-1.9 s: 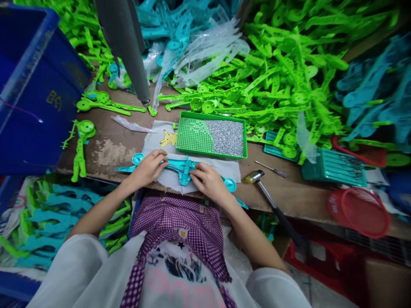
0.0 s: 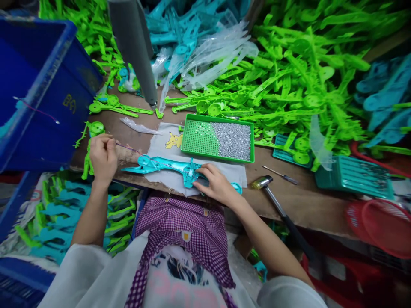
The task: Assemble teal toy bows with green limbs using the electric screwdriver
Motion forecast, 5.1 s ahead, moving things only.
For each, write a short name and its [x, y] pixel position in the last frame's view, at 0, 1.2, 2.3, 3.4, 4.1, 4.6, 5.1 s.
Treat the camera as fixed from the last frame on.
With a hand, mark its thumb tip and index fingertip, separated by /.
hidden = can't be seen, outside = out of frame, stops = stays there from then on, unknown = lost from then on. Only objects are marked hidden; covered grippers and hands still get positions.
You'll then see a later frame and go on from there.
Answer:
green bow limb: [95, 131] [95, 131] [95, 131] [95, 131] [95, 131] [95, 131] [88, 147]
bunch of green bow limbs: hidden [95, 64] [108, 61] [117, 98] [121, 120] [121, 129] [124, 123]
left hand: [114, 140]/[115, 145] [120, 152]/[117, 154] [126, 96]/[121, 81] [126, 104]/[120, 93] [113, 128]/[107, 124] [120, 141]/[107, 130] [98, 151]/[82, 145]
right hand: [194, 184]/[194, 173] [194, 172]/[196, 172] [195, 173]/[197, 173] [196, 173]/[197, 165] [188, 137]/[189, 137] [170, 108]/[172, 103] [204, 148]/[215, 136]

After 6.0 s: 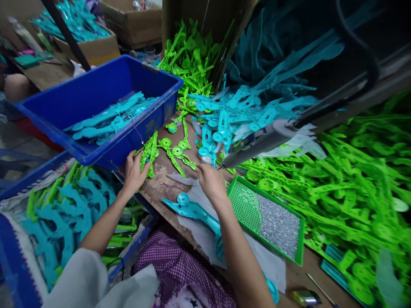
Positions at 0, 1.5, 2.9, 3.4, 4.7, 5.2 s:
green bow limb: hidden hidden hidden hidden [177, 157] [161, 167]
bunch of green bow limbs: [173, 150] [173, 150] [173, 150] [173, 150] [166, 137] [157, 146]
bunch of teal bow shells: [222, 118] [228, 119] [248, 116] [260, 112] [225, 117] [225, 117]
left hand: [150, 163]/[144, 151] [197, 113]/[199, 104] [217, 132]/[211, 126] [251, 102]/[247, 103] [166, 148]/[160, 140] [152, 173]/[155, 168]
right hand: [196, 169]/[194, 168] [198, 168]/[197, 169] [289, 136]/[280, 133] [276, 122]/[272, 127] unknown

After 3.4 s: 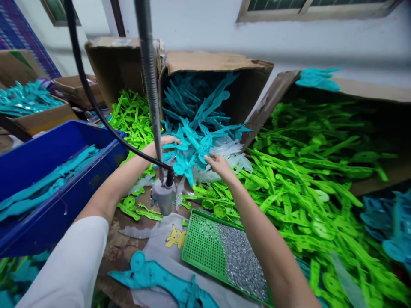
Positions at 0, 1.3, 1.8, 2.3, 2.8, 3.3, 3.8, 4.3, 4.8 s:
green bow limb: hidden [128, 208] [100, 231] [123, 272] [116, 221] [126, 209] stops
bunch of green bow limbs: [133, 188] [115, 188] [104, 202] [104, 202] [104, 201] [101, 200] [101, 200] [101, 200] [109, 191]
bunch of teal bow shells: [191, 150] [162, 160] stops
left hand: [182, 144]/[179, 145] [112, 203]/[108, 194] [87, 242]/[94, 233] [108, 284]/[108, 286] [82, 237]/[91, 223] [117, 209]/[126, 201] [119, 212]/[129, 204] [117, 211]/[127, 203] [97, 197]/[103, 190]

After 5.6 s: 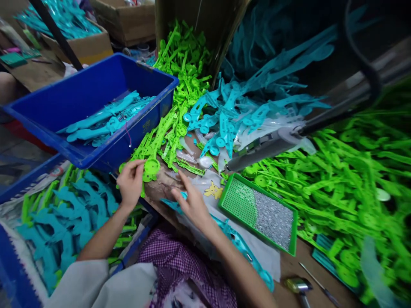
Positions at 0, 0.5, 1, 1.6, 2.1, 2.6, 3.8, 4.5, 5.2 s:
teal toy bow body: [223, 228] [223, 228] [223, 228] [223, 228] [228, 233] [225, 232] [229, 228] [231, 233] [229, 237]
green bow limb: [152, 166] [202, 223] [200, 238] [214, 239] [190, 196] [182, 189] [181, 188] [183, 191] [185, 190]
white round plastic piece: [205, 162] [206, 161] [187, 131] [184, 98] stops
hammer with black handle: [304, 300] [304, 300] [304, 300] [304, 300] [304, 300] [304, 300] [304, 300] [304, 300] [319, 304]
left hand: [145, 166]/[146, 162] [203, 167]/[204, 162] [190, 132]/[188, 133] [187, 169]/[190, 163] [166, 196]/[173, 194] [164, 207]/[171, 206] [165, 203]/[168, 199] [166, 202]/[167, 198] [197, 179]/[194, 167]
right hand: [172, 189]/[175, 167] [211, 232]/[204, 219] [209, 251]/[201, 234] [225, 248]/[215, 236] [196, 205]/[195, 203] [185, 193]/[186, 195] [184, 193]/[185, 195] [187, 195]/[186, 188] [308, 304]/[305, 291]

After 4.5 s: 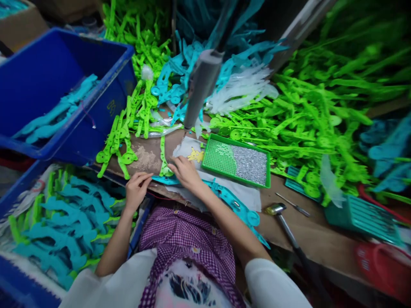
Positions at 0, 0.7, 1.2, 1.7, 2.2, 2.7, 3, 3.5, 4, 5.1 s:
green bow limb: hidden hidden hidden [240, 122] [275, 225] [273, 215] [274, 213] [275, 217] [271, 212] [273, 216]
hammer with black handle: [295, 246] [284, 215] [318, 240] [313, 237] stops
left hand: [149, 177]/[151, 174] [173, 148]/[168, 138] [217, 184]/[221, 179] [200, 195]/[207, 193] [229, 206]/[234, 201] [228, 203]/[230, 200] [229, 202]/[231, 200] [230, 202]/[231, 200] [230, 202]/[231, 200] [191, 199]/[191, 196]
right hand: [168, 165]/[168, 161] [278, 218]/[276, 210] [300, 197]/[292, 189] [247, 122]/[245, 117] [270, 213]/[259, 207] [265, 219]/[253, 212] [264, 218]/[254, 211] [262, 217]/[256, 211] [265, 219]/[253, 209] [226, 197]/[225, 181]

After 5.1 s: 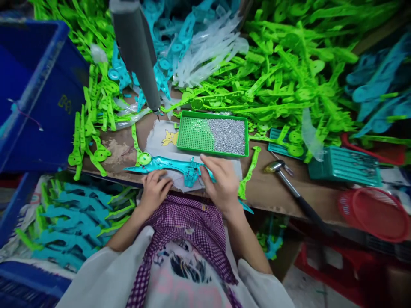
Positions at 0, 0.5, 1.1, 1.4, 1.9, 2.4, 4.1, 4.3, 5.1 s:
teal toy bow body: [190, 171] [195, 176] [202, 181] [201, 180] [188, 180] [196, 176] [207, 177] stops
green bow limb: [140, 154] [151, 163] stops
left hand: [169, 184]/[170, 181] [152, 159]/[151, 160] [120, 169]/[121, 169] [117, 166]/[118, 167] [126, 163]/[125, 164] [135, 166]/[139, 166] [137, 141]/[135, 136] [133, 140]/[134, 141] [139, 148]/[141, 146]
right hand: [198, 176]/[195, 161] [198, 178]/[196, 167] [203, 179]/[200, 169] [202, 179]/[201, 170] [128, 169]/[128, 161] [166, 154]/[166, 149] unknown

